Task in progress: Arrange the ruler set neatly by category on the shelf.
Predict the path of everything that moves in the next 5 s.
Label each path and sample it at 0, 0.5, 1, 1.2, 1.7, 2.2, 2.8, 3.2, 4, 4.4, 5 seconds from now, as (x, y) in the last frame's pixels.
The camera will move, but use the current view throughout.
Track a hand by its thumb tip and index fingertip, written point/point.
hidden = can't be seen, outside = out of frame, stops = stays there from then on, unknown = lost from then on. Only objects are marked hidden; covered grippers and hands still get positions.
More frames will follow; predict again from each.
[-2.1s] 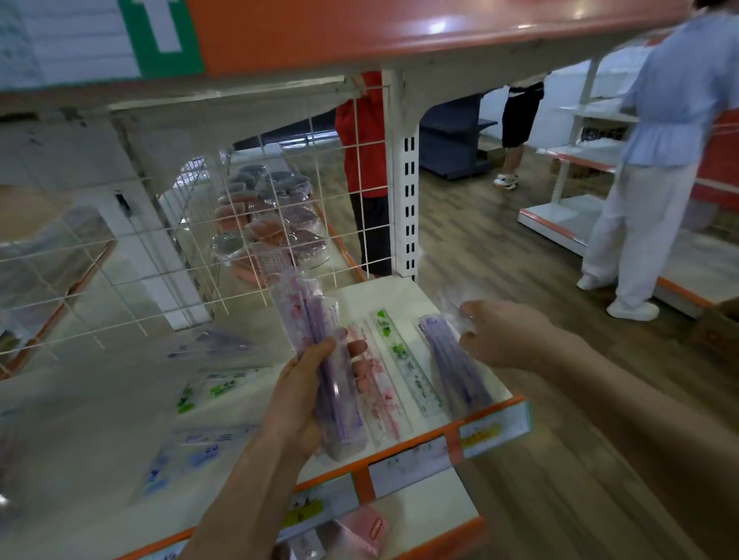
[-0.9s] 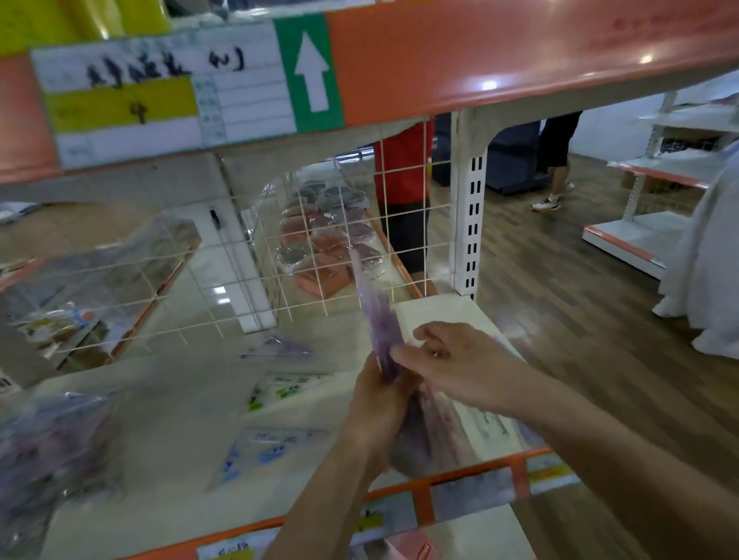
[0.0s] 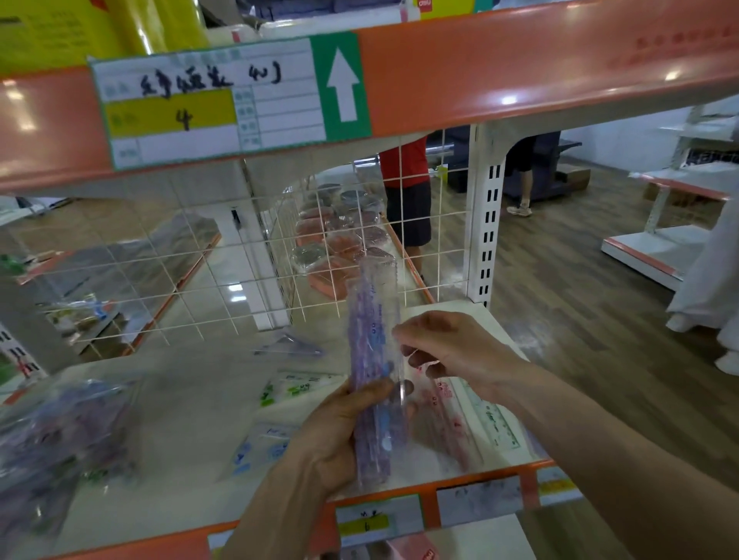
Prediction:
bunch of plastic rulers: (373, 375) (348, 381) (336, 378) (376, 376) (387, 374) (355, 384) (253, 378) (304, 379) (333, 377) (322, 355) (265, 384)
clear purple ruler: hidden (373, 342) (499, 373) (532, 386) (523, 404) stops
blue patterned ruler: hidden (359, 330) (350, 345) (395, 342) (418, 338) (389, 346) (362, 424) (394, 430) (390, 445) stops
clear packet with pink protractor: hidden hidden hidden hidden hidden hidden (275, 333) (317, 320) (407, 324) (402, 354) (397, 354)
left hand: (401, 393)/(411, 376) (374, 375)/(380, 366) (360, 365)/(364, 364) (396, 364)/(408, 369) (410, 361)/(426, 359) (383, 369)/(393, 364) (279, 354)/(287, 358) (322, 354)/(339, 360) (341, 352)/(355, 356) (320, 358)/(316, 355) (277, 374)/(270, 378)
right hand: (390, 334)/(396, 341) (381, 337)/(378, 340) (475, 331)/(471, 330) (514, 349)/(510, 355) (480, 323)/(485, 336) (393, 329)/(396, 325) (373, 375)/(370, 377) (376, 384)/(393, 380) (416, 341)/(407, 342) (419, 348)/(409, 342) (412, 354)/(402, 349)

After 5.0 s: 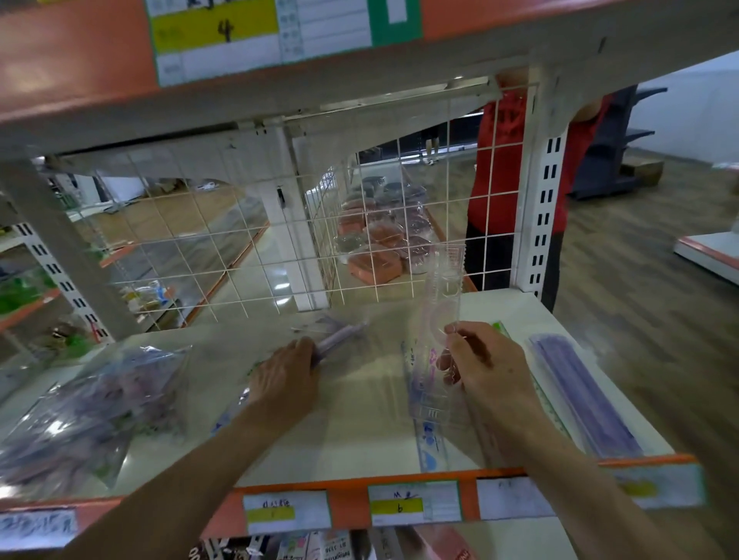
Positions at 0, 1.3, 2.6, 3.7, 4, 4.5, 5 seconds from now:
bunch of plastic rulers: (303, 360) (355, 326) (393, 347) (393, 377) (394, 372) (408, 353) (347, 357)
clear packet with pink protractor: (436, 335) (381, 415) (390, 423) stops
blue patterned ruler: hidden hidden hidden (447, 380) (481, 379) (448, 344) (470, 352)
left hand: (314, 351)/(308, 355) (370, 341)/(370, 349) (398, 362)/(396, 362) (419, 358)/(426, 355) (419, 350)/(421, 350) (450, 368)/(444, 366) (357, 327)/(370, 331)
right hand: (453, 335)/(443, 330) (412, 401)/(400, 386) (454, 402)/(462, 402) (446, 336)/(436, 335) (470, 340)/(460, 323) (435, 325)/(436, 326) (465, 325)/(461, 330)

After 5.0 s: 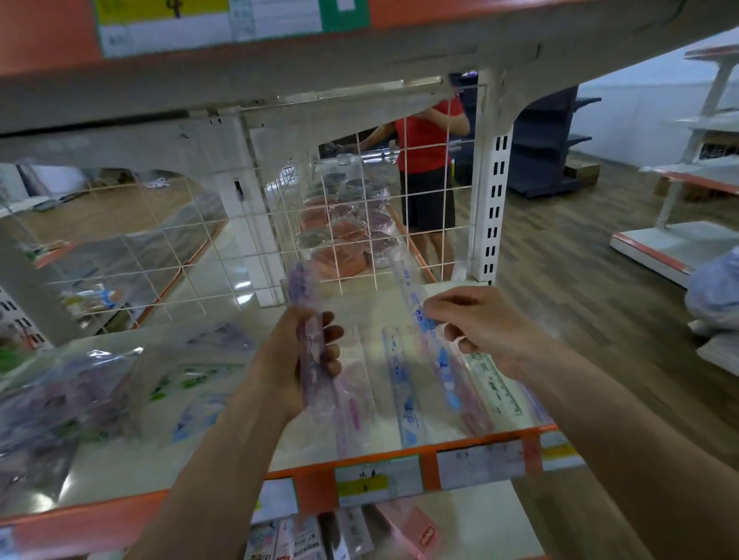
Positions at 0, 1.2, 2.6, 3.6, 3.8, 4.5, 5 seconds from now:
bunch of plastic rulers: (312, 346) (350, 357) (367, 357) (384, 360) (369, 360) (323, 362) (339, 359)
blue patterned ruler: (430, 335) (405, 382) stops
pink patterned ruler: hidden (363, 332) (459, 335) (468, 380) stops
blue patterned ruler: hidden (341, 328) (368, 334) (419, 327) (451, 324) (468, 326) (462, 323)
left hand: (321, 316)/(334, 320) (368, 337)/(372, 342) (371, 317)/(387, 335) (407, 334)/(419, 338) (385, 323)/(390, 323) (339, 326)/(344, 326) (355, 321)/(361, 321)
right hand: (424, 310)/(421, 315) (408, 333)/(414, 356) (452, 312)/(444, 321) (425, 308)/(418, 312) (464, 282)/(455, 289) (477, 300)/(469, 306) (465, 295)/(458, 301)

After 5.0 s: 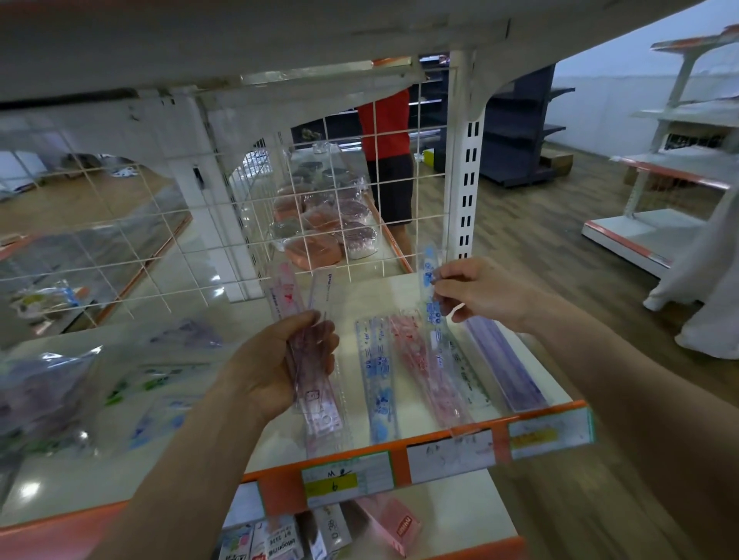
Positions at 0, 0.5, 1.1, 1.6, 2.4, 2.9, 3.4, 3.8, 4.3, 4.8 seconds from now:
bunch of plastic rulers: (307, 356) (304, 363) (298, 366) (307, 355) (265, 369) (374, 350) (377, 353) (366, 356) (333, 368) (331, 362)
blue patterned ruler: (433, 314) (431, 304) (374, 378) stops
clear purple ruler: hidden hidden (308, 333) (320, 325) (380, 308) (501, 328) (501, 357) (502, 363) (504, 375) (504, 375)
pink patterned ruler: hidden hidden hidden hidden hidden hidden hidden (382, 331) (393, 308) (427, 340)
left hand: (323, 315)/(329, 315) (321, 322)/(327, 322) (316, 325)/(321, 325) (331, 328)/(331, 327) (279, 330)/(293, 331) (379, 305)/(401, 315) (380, 309)/(403, 315) (386, 317)/(400, 318) (339, 322)/(354, 324) (331, 315)/(348, 317)
right hand: (436, 285)/(430, 292) (437, 270)/(428, 275) (376, 327)/(392, 334) (356, 305)/(361, 330) (393, 279)/(384, 281) (498, 302)/(502, 317) (490, 324)/(514, 341) (374, 323)/(384, 338) (399, 297)/(390, 301) (436, 312)/(423, 325)

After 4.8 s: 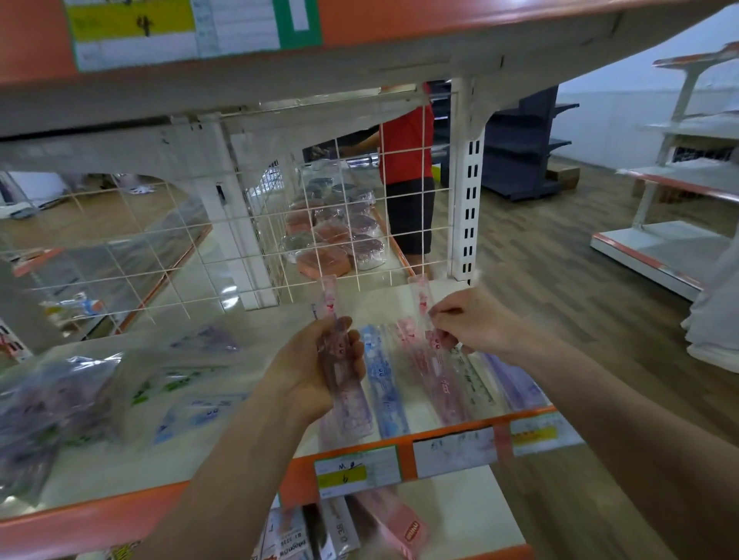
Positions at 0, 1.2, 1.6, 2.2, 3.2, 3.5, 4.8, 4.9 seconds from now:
bunch of plastic rulers: (342, 364) (338, 371) (344, 370) (340, 346) hidden hidden hidden hidden
pink patterned ruler: (432, 344) (430, 374) hidden hidden hidden hidden hidden hidden
pink patterned ruler: (338, 352) (426, 342) (430, 369) hidden hidden hidden hidden hidden
clear purple ruler: hidden hidden hidden hidden (343, 338) (363, 326) (473, 288) (475, 275)
clear purple ruler: hidden hidden hidden hidden (300, 334) (316, 335) (415, 305) (410, 300)
left hand: (341, 320)/(357, 321) (344, 327)/(355, 327) (335, 316)/(361, 328) (329, 308)/(362, 318) (287, 334)/(321, 338) (306, 333)/(329, 338) (425, 319)/(440, 321) (422, 316)/(434, 317)
right hand: (440, 317)/(428, 330) (415, 304)/(416, 322) (414, 331)/(424, 342) (335, 329)/(337, 320) (359, 324)/(354, 321) (372, 325)/(364, 334) (448, 295)/(443, 303) (452, 289)/(444, 295)

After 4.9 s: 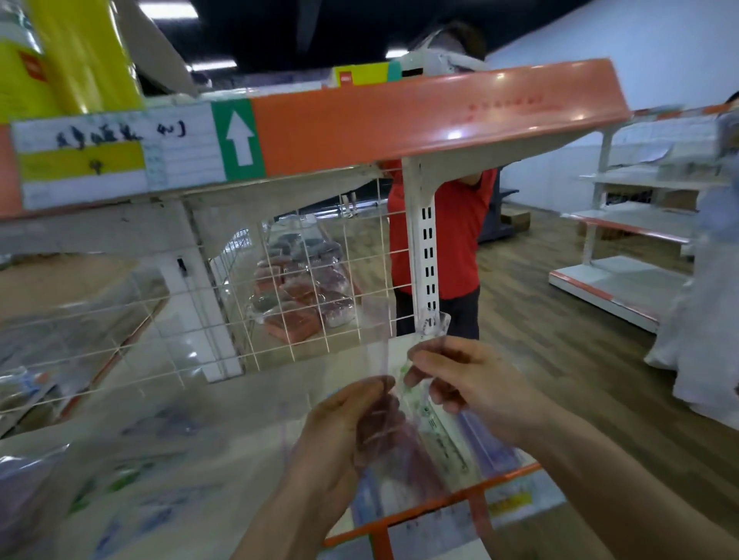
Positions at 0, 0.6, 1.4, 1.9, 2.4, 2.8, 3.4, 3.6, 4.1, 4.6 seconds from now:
clear purple ruler: (425, 358) (475, 359) (496, 342) (497, 393) (477, 423) (483, 430) (483, 430) (483, 430) hidden hidden
clear purple ruler: (374, 369) (403, 370) (459, 356) (424, 320) (409, 334) (405, 342) (477, 392) (485, 394) (480, 423) (477, 446)
left hand: (387, 386)/(399, 385) (404, 374)/(422, 382) (460, 401)/(453, 388) (430, 362)/(431, 352) (416, 347)/(416, 352) (392, 346)/(422, 361) (447, 393)/(465, 379) (450, 358)/(465, 337) (458, 420)/(468, 404) (305, 422)/(313, 402)
right hand: (414, 356)/(407, 362) (482, 326)/(478, 336) (497, 313)/(509, 288) (474, 369)/(467, 365) (451, 380)/(469, 385) (445, 395)/(465, 391) (488, 346)/(479, 364) (481, 379)/(477, 384) (460, 401)/(489, 414) (392, 377)/(402, 387)

